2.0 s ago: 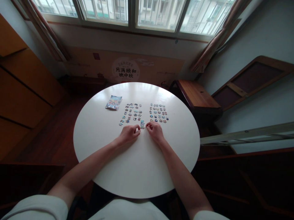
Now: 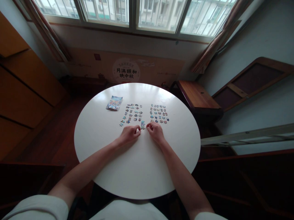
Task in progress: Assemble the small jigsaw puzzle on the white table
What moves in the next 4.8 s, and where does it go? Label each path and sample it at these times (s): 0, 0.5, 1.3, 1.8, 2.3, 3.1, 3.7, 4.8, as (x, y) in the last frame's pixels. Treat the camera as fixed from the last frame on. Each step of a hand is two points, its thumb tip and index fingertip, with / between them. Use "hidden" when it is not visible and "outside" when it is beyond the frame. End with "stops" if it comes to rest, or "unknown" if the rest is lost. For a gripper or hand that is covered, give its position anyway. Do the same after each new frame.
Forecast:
small jigsaw piece: (141, 113) (141, 113) (141, 113) (141, 112) (142, 112) (143, 127) stops
right hand: (149, 127)/(146, 128) (149, 127)/(146, 128) (145, 128)/(142, 125) (143, 111)/(142, 110) (143, 112)/(142, 111) (145, 128)/(142, 127) stops

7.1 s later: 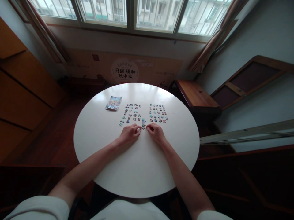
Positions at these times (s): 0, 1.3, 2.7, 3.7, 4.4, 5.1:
small jigsaw piece: (139, 119) (140, 119) (147, 123) (146, 122) (145, 125) (144, 125)
right hand: (148, 127)/(146, 129) (141, 120)/(141, 120) (148, 123)/(148, 123) (148, 122)/(148, 122) (147, 124)/(147, 124) (146, 125)/(145, 125)

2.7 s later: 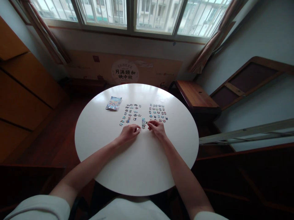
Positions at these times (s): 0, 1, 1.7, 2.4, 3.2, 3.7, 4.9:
small jigsaw piece: (147, 123) (146, 122) (145, 124) (144, 125) (142, 129) stops
right hand: (148, 123)/(148, 123) (148, 122)/(148, 122) (147, 124)/(147, 124) (146, 124)/(145, 124) (144, 127)/(143, 127) stops

